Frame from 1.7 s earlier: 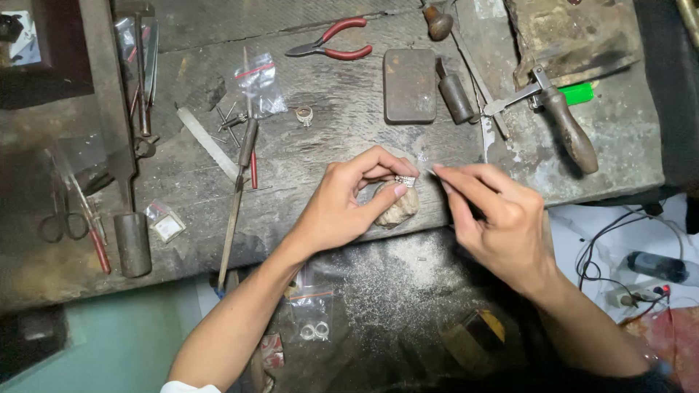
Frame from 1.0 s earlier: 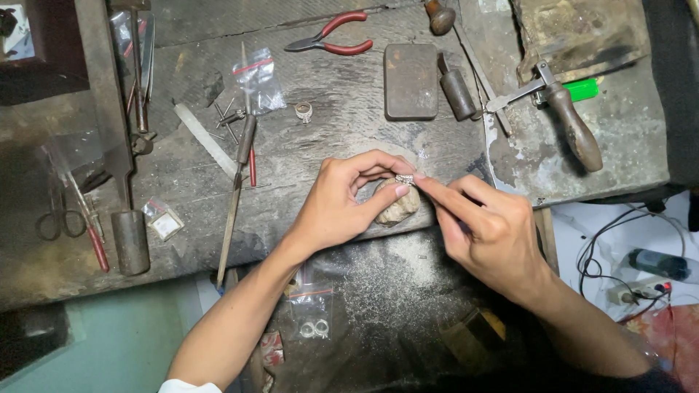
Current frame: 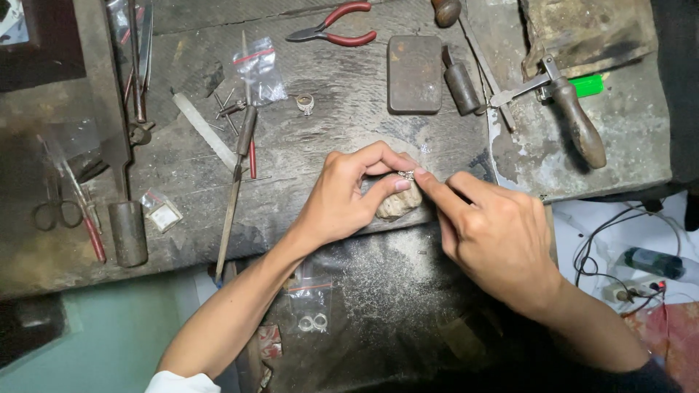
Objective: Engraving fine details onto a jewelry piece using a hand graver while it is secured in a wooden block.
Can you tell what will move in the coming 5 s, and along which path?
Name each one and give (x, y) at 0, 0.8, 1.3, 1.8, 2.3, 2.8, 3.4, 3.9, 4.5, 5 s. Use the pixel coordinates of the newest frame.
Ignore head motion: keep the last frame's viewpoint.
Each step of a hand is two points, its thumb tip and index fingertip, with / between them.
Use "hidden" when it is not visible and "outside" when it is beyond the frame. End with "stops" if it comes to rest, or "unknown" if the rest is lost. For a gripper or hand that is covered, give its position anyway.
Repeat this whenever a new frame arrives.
patterned silver ring: (406, 175) (410, 174) (401, 164) (397, 155) (397, 160) (404, 171) stops
thin red-handled needle file: hidden hidden (450, 185) (476, 157) stops
setting tool with dark cylindrical handle: (460, 86) (460, 86) (460, 86) (460, 86) (460, 86) (464, 78) (463, 196) (448, 201) (438, 198) (438, 197)
left hand: (404, 181)/(406, 173) (407, 183)/(407, 171) (395, 170)/(407, 155) (397, 171)/(404, 135) (390, 168)/(405, 150) (398, 173)/(414, 157) (395, 175)/(415, 166) (396, 179)/(405, 175) (395, 180)/(393, 181) (392, 178)/(389, 179)
right hand: (438, 206)/(418, 175) (466, 171)/(449, 155) (470, 194)/(446, 179) (448, 28)/(451, 20) outside (466, 107)/(466, 59) (445, 209)/(447, 179) (429, 199)/(421, 175) (422, 196)/(418, 174) (423, 197)/(424, 180)

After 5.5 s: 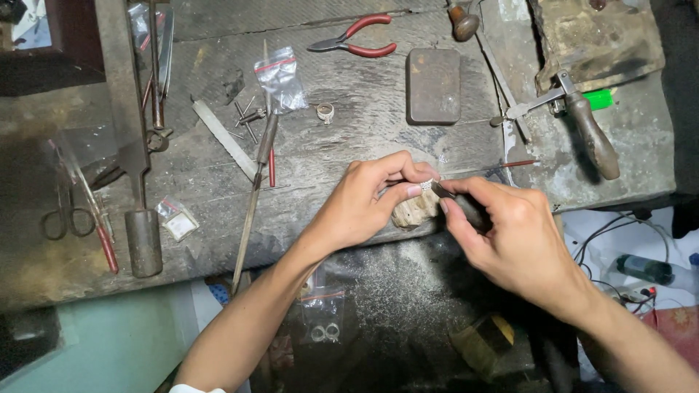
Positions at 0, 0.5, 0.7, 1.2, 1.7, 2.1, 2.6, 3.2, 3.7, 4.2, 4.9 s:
setting tool with dark cylindrical handle: (467, 207) (468, 209) (469, 210) (459, 211) (453, 211) (452, 211) (452, 210) (463, 210) (464, 210) (459, 211) (453, 209)
right hand: (447, 208)/(442, 189) (449, 208)/(442, 189) (448, 208)/(442, 189) (444, 207)/(456, 206) (440, 205)/(459, 217) (441, 204)/(459, 218) (444, 206)/(463, 216) (443, 204)/(449, 206) (444, 206)/(440, 192) (440, 207)/(439, 193) (441, 202)/(457, 212)

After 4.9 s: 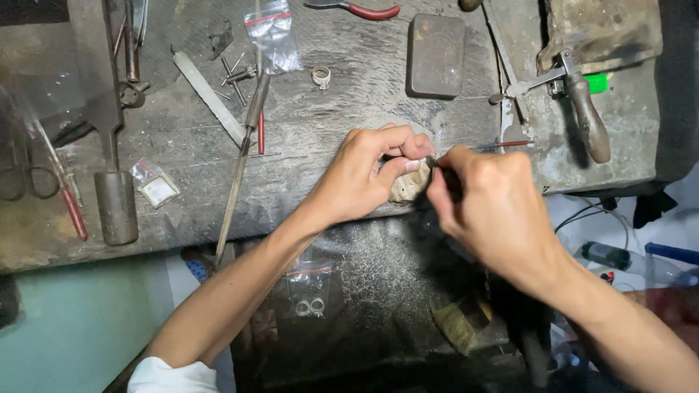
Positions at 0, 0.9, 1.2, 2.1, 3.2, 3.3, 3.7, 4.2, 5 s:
right hand: (437, 174)/(453, 185) (440, 174)/(459, 187) (441, 175)/(464, 189) (436, 177)/(437, 161) (437, 177)/(434, 160) (436, 177)/(434, 160) (433, 175)/(446, 183) (437, 167)/(457, 187) (440, 172)/(461, 190)

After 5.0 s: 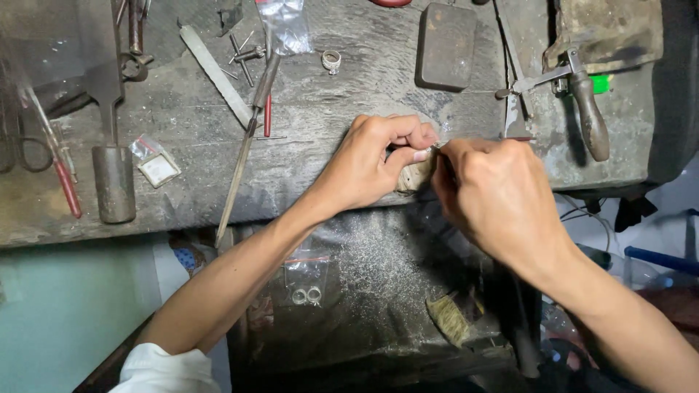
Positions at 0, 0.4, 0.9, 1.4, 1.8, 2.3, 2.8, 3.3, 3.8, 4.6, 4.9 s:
setting tool with dark cylindrical handle: (447, 166) (465, 173) (461, 176) (461, 179) (460, 179) (454, 175) (455, 170) (454, 171) (457, 170) (513, 65) (512, 54)
left hand: (418, 154)/(413, 155) (425, 153)/(422, 152) (423, 153)/(423, 151) (426, 154)/(416, 154) (426, 154)/(420, 151) (422, 154)/(415, 154) (420, 154)/(414, 154) (422, 154)/(414, 157) (423, 154)/(414, 156) (425, 145)/(451, 135) (428, 150)/(441, 127)
right hand: (447, 162)/(468, 180) (446, 166)/(444, 156) (444, 167)/(442, 153) (445, 167)/(442, 152) (443, 166)/(440, 151) (440, 165)/(459, 179) (441, 160)/(462, 181) (440, 162)/(454, 173) (440, 162)/(453, 164) (507, 65)/(509, 34) (492, 35)/(483, 6)

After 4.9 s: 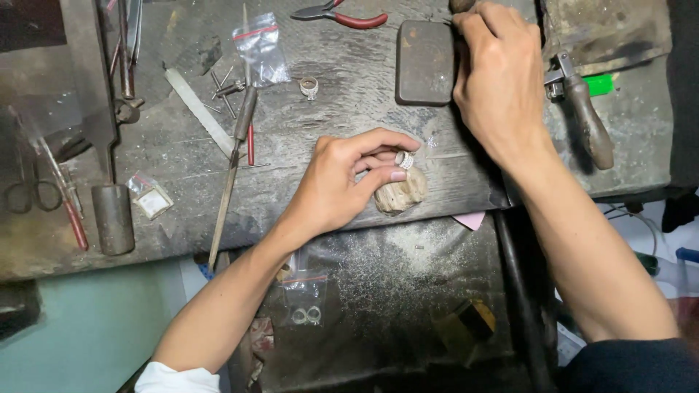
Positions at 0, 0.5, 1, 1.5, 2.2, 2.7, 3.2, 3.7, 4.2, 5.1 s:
patterned silver ring: (404, 160) (402, 157) (404, 155) (404, 156) (405, 157) (420, 169) (419, 168) (420, 170) stops
setting tool with dark cylindrical handle: (487, 68) (485, 50) stops
graver with round wooden handle: (461, 4) (461, 4) (461, 4) outside (488, 151) (470, 209) (469, 204) (470, 202) (467, 200) (458, 200)
left hand: (405, 173)/(415, 149) (405, 175)/(404, 141) (406, 173)/(404, 143) (408, 174)/(402, 148) (412, 174)/(406, 148) (418, 177)/(428, 154) (411, 173)/(425, 160) (412, 174)/(425, 163) (413, 175)/(425, 168) (414, 177)/(425, 170)
right hand: (468, 49)/(455, 21) (485, 169)/(465, 153) (492, 171)/(463, 150) outside (468, 144)/(456, 118) (441, 198)/(432, 184) (439, 185)/(429, 180) (442, 185)/(432, 178) (440, 186)/(431, 183) (440, 189)/(441, 203)

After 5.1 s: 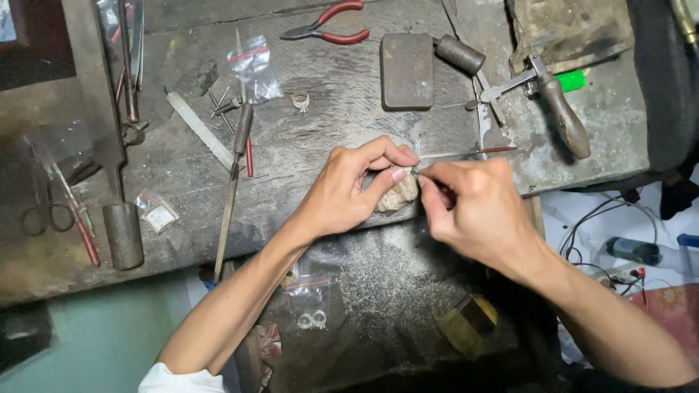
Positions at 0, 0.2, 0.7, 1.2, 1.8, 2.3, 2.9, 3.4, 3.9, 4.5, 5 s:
patterned silver ring: (407, 170) (409, 170) (408, 170) (408, 170) (407, 171) (408, 167) (355, 136) (365, 144) (366, 148) (370, 155) (363, 149)
graver with round wooden handle: (444, 192) (447, 192) (453, 187) (451, 192) (446, 192) (448, 177) (673, 283) (567, 203) (469, 130) (469, 130) hidden
left hand: (401, 173)/(410, 165) (402, 171)/(411, 166) (401, 171)/(410, 166) (401, 171)/(410, 166) (400, 173)/(409, 165) (402, 171)/(405, 162) (353, 144)/(350, 136) (358, 149)/(362, 134) (358, 152)/(364, 138) (365, 159)/(369, 145) (360, 154)/(364, 142)
right hand: (427, 183)/(429, 197) (431, 184)/(427, 194) (429, 179)/(427, 186) (427, 178)/(424, 187) (428, 183)/(425, 191) (425, 169)/(422, 174) (631, 258)/(625, 241) (454, 117)/(443, 112) (459, 163)/(447, 158) (448, 169)/(446, 168) (445, 108)/(422, 98)

